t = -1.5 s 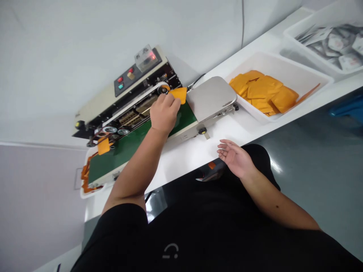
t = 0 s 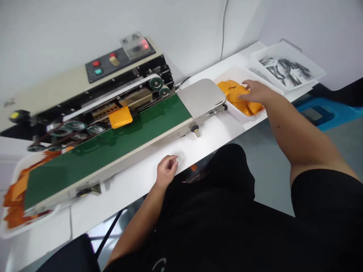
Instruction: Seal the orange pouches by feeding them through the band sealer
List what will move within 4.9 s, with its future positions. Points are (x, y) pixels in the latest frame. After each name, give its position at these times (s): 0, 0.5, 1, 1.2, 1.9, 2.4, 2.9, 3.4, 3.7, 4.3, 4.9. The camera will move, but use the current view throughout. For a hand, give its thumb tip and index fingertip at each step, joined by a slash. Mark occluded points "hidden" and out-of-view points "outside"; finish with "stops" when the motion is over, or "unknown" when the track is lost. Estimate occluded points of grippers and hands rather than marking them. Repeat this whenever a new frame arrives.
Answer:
bunch of orange pouches: hidden (222, 87) (235, 79) (242, 75) (202, 149) (202, 146) (205, 145) (210, 144) (209, 147) (205, 153) (205, 152)
orange pouch: hidden hidden hidden hidden hidden hidden (176, 94) (168, 89) (159, 96) (59, 159) (59, 159)
left hand: (177, 162)/(178, 159) (177, 160)/(179, 161) (177, 160)/(179, 162) (177, 161)/(179, 162) (204, 164)/(209, 155) (192, 159)/(198, 155) (161, 101)/(164, 102) (155, 99)/(157, 98) (176, 119)/(170, 109) (203, 163)/(204, 149) (205, 165)/(204, 153)
right hand: (239, 96)/(244, 85) (218, 95)/(220, 87) unknown

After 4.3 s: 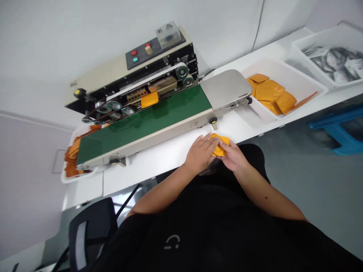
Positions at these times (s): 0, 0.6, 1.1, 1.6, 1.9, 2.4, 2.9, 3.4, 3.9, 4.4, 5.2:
bunch of orange pouches: (220, 145) (220, 145) (218, 140) (224, 141) (228, 140) (233, 138) (228, 140) (223, 144) (225, 139) (224, 141) (227, 138)
orange pouch: hidden hidden (222, 152) (193, 93) (198, 79) (191, 78) (173, 80) (154, 97) stops
orange pouch: hidden hidden hidden hidden hidden hidden hidden hidden (215, 150) (209, 128) (193, 75)
left hand: (216, 154)/(220, 141) (218, 157)/(218, 145) (216, 152)/(218, 150) (188, 92)/(182, 92) (193, 81)/(192, 82) (189, 82)/(188, 85) (186, 96)/(185, 88) (223, 156)/(226, 147) (209, 156)/(218, 153) (199, 133)/(204, 131) (190, 84)/(190, 86)
right hand: (218, 141)/(218, 139) (221, 138)/(219, 137) (220, 138)/(218, 137) (224, 137)/(222, 134) (229, 136)/(227, 134) (234, 134)/(231, 132) (230, 136)/(227, 134) (224, 139)/(221, 138) (228, 134)/(224, 134) (227, 135)/(224, 135) (229, 134)/(226, 134)

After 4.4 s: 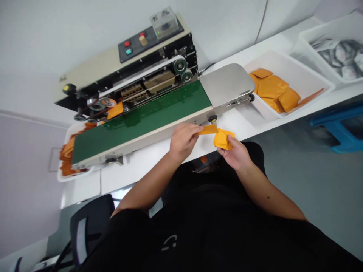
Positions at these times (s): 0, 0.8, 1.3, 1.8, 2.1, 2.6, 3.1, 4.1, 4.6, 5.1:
bunch of orange pouches: (223, 140) (227, 137) (224, 139) (218, 144) (218, 146) (219, 150) (199, 83) (71, 134) stops
orange pouch: (208, 130) (191, 70) (82, 120) (82, 120) (82, 120) (82, 120) (82, 120) (82, 120) hidden hidden
left hand: (198, 132)/(203, 130) (189, 79)/(188, 82) (214, 133)/(214, 121) (212, 152)/(217, 146) (212, 152)/(217, 142) (214, 156)/(216, 155) (192, 90)/(195, 90) (196, 137)/(198, 127) (186, 153)/(186, 147) (186, 153)/(188, 149)
right hand: (227, 134)/(223, 133) (229, 133)/(226, 132) (225, 135)/(223, 134) (222, 137)/(216, 136) (219, 140)/(216, 138) (220, 140)/(218, 142) (230, 135)/(223, 137) (238, 131)/(232, 132) (291, 82)/(289, 77) (268, 77)/(277, 77)

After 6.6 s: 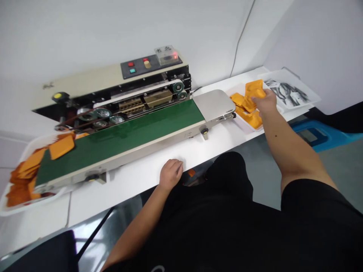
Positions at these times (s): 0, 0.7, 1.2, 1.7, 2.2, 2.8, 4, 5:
bunch of orange pouches: (255, 91) (220, 139) (211, 145) (203, 149) (198, 153) (193, 157) (190, 156) (186, 149)
orange pouch: hidden hidden hidden (218, 143) (215, 140) (207, 141) (59, 143) (59, 143)
left hand: (181, 165)/(184, 163) (223, 157)/(222, 134) (217, 151)/(203, 135) (201, 143)/(201, 142) (194, 148)/(195, 146) (194, 152)/(198, 148) (189, 150)/(195, 148) (184, 145)/(186, 145)
right hand: (252, 97)/(257, 90) (215, 146)/(219, 141) (214, 146)/(214, 143) (220, 140)/(220, 140) (214, 143)/(219, 137) (207, 142)/(209, 139) (195, 106)/(198, 110) (203, 142)/(204, 134)

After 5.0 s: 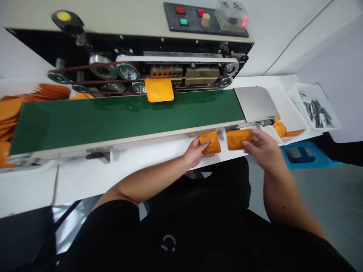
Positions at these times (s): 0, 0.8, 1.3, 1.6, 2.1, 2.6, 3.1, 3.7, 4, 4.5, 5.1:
bunch of orange pouches: (210, 144) (210, 144) (210, 143) (210, 144) (214, 141) (210, 144) (210, 144) (211, 145) (212, 147) stops
orange pouch: (239, 139) (233, 83) (11, 110) stops
orange pouch: hidden hidden hidden hidden hidden (256, 118) (241, 83) (213, 86) stops
orange pouch: hidden hidden hidden hidden hidden hidden hidden hidden hidden (244, 122) (236, 84)
left hand: (211, 139)/(208, 138) (211, 140)/(208, 139) (212, 140)/(210, 138) (213, 143)/(209, 138) (214, 145)/(211, 138) (215, 145)/(214, 138) (215, 146)/(214, 139) (215, 146)/(215, 140) (217, 150)/(215, 145) (218, 152)/(212, 148) (217, 151)/(213, 147)
right hand: (240, 143)/(241, 134) (238, 86)/(240, 88) (231, 129)/(233, 128) (213, 148)/(217, 144) (223, 144)/(223, 140) (259, 118)/(264, 121) (244, 86)/(249, 89) (242, 100)/(242, 104) (214, 150)/(213, 144) (249, 120)/(249, 123) (244, 93)/(242, 90)

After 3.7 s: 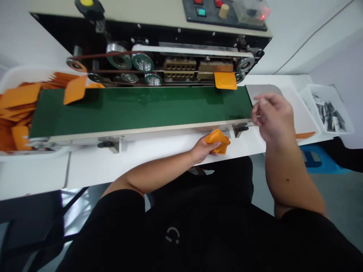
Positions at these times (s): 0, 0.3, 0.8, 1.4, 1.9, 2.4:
orange pouch: hidden hidden (255, 119) (249, 80) (227, 81) (227, 81)
left hand: (223, 143)/(222, 137) (225, 146)/(221, 141) (225, 148)/(218, 145) (225, 148)/(219, 144) (218, 142)/(218, 137) (221, 142)/(220, 139)
right hand: (256, 96)/(254, 100) (221, 146)/(220, 141) (261, 117)/(260, 121) (256, 91)/(254, 87) (251, 101)/(250, 105) (226, 148)/(231, 151)

